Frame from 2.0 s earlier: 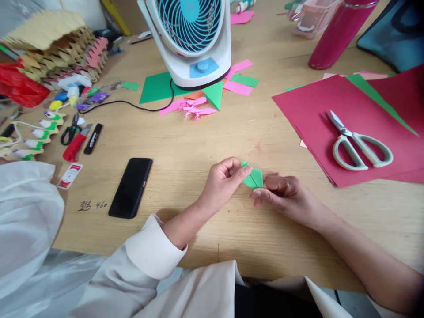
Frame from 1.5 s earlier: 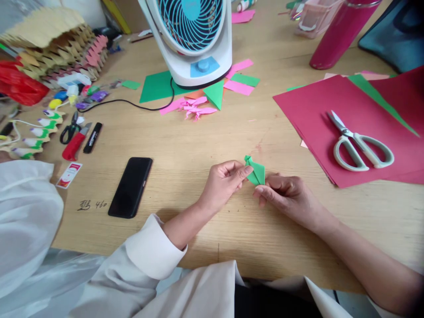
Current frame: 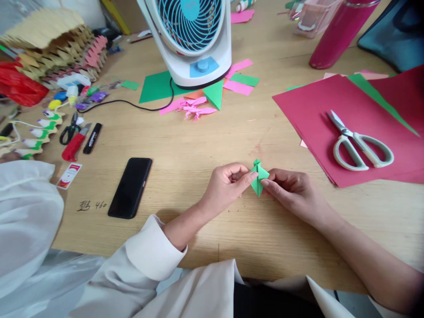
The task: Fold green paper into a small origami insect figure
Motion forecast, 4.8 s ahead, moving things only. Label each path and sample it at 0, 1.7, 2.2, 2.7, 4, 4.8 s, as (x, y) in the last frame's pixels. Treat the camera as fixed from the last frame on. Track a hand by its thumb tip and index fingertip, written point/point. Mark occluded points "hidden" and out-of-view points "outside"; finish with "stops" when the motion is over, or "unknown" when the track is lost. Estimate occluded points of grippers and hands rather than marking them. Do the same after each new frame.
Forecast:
small folded green origami figure: (258, 178) (254, 185) (253, 179) (252, 177) (278, 194) (326, 236)
left hand: (261, 174)/(248, 185) (260, 173)/(244, 185) (261, 174)/(245, 182) (263, 178)/(244, 186) (274, 199)/(282, 175) (319, 232)/(324, 228)

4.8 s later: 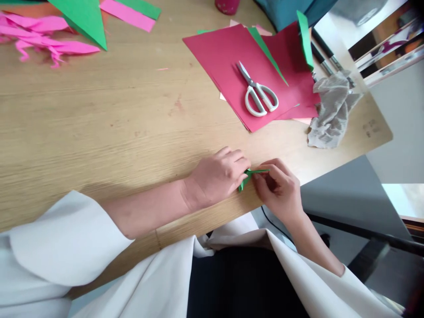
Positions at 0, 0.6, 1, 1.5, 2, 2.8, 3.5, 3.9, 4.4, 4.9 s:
small folded green origami figure: (247, 176) (249, 170) (248, 165) (248, 165) (247, 169) (230, 168) (190, 158) (185, 163) stops
left hand: (242, 174)/(245, 170) (244, 179)/(242, 173) (241, 176)/(244, 175) (240, 179)/(247, 171) (237, 181)/(245, 174) (215, 172)/(225, 159) (180, 172)/(192, 158) (180, 161)/(188, 160) (176, 158)/(187, 156) (179, 157)/(180, 157)
right hand: (257, 176)/(253, 175) (254, 173)/(255, 177) (254, 172)/(258, 173) (257, 181)/(251, 174) (254, 182)/(249, 166) (241, 178)/(231, 163) (201, 161)/(187, 155) (200, 166)/(188, 162) (199, 171)/(193, 174) (201, 173)/(192, 172)

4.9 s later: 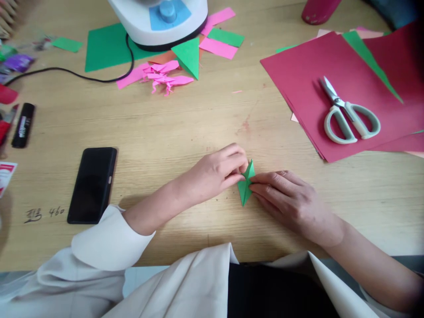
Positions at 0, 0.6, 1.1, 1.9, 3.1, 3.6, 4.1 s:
left hand: (241, 175)/(244, 176) (234, 188)/(247, 183) (238, 192)/(250, 184) (233, 191)/(247, 186) (234, 195)/(251, 187) (232, 202)/(250, 184) (235, 202)/(252, 180)
right hand: (260, 196)/(250, 193) (262, 197)/(253, 190) (264, 194)/(255, 187) (270, 196)/(255, 180) (271, 193)/(253, 179) (273, 195)/(253, 184) (275, 200)/(250, 196)

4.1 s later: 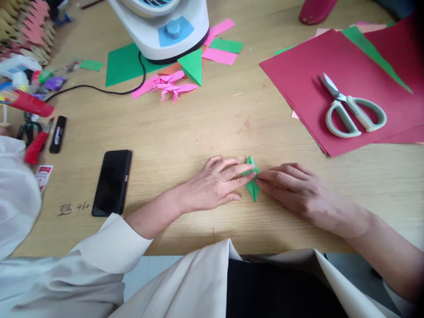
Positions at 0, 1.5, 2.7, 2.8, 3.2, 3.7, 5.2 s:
small folded green origami figure: (252, 178) (252, 178) (254, 182) (253, 182) (253, 181) (257, 183) (261, 172)
left hand: (238, 197)/(254, 176) (232, 216)/(257, 192) (232, 210)/(259, 201) (231, 208)/(260, 202) (231, 206)/(259, 203) (244, 192)/(253, 187) (257, 168)/(254, 156)
right hand: (276, 194)/(253, 190) (269, 182)/(247, 162) (269, 180)/(245, 166) (265, 182)/(245, 165) (254, 193)/(242, 163) (264, 190)/(246, 161) (261, 169)/(266, 173)

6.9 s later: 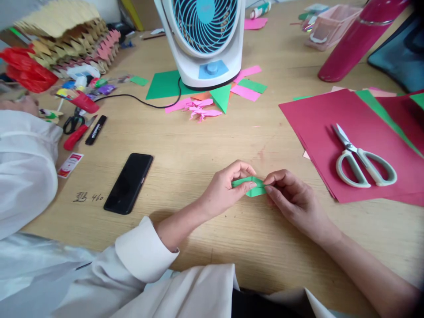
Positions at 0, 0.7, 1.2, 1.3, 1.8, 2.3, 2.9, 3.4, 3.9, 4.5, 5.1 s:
small folded green origami figure: (252, 185) (250, 190) (251, 196) stops
left hand: (256, 185)/(254, 178) (255, 189)/(258, 184) (248, 195)/(255, 195) (249, 195)/(254, 194) (250, 205)/(248, 207) (247, 207)/(247, 206) (251, 208)/(249, 205) (250, 206)/(249, 207) (251, 207)/(251, 207) (251, 208)/(251, 207) (250, 205)/(249, 206)
right hand: (267, 187)/(266, 188) (264, 202)/(260, 199) (257, 206)/(254, 205) (257, 206)/(256, 206) (259, 207)/(256, 207) (261, 208)/(258, 210) (257, 207)/(256, 208) stops

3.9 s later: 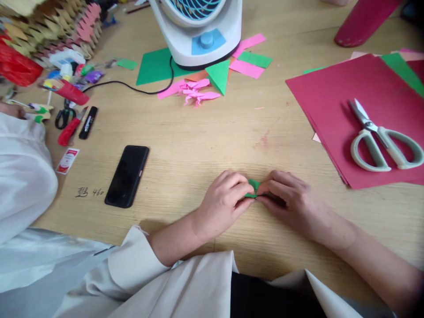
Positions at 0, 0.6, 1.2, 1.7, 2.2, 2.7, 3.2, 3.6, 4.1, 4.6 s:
left hand: (254, 197)/(254, 197) (253, 198)/(253, 197) (253, 195)/(251, 196) (244, 193)/(243, 195) (251, 193)/(251, 196) (250, 193)/(249, 197) (247, 192)/(249, 197) (247, 191)/(245, 195) (248, 190)/(245, 195) (246, 192)/(246, 196)
right hand: (261, 195)/(257, 196) (261, 195)/(258, 196) (259, 195)/(260, 196) (259, 193)/(260, 196) (262, 194)/(261, 196) (265, 193)/(266, 197) (270, 192)/(272, 196) (272, 192)/(273, 197) (280, 210)/(270, 203) (279, 212)/(259, 195)

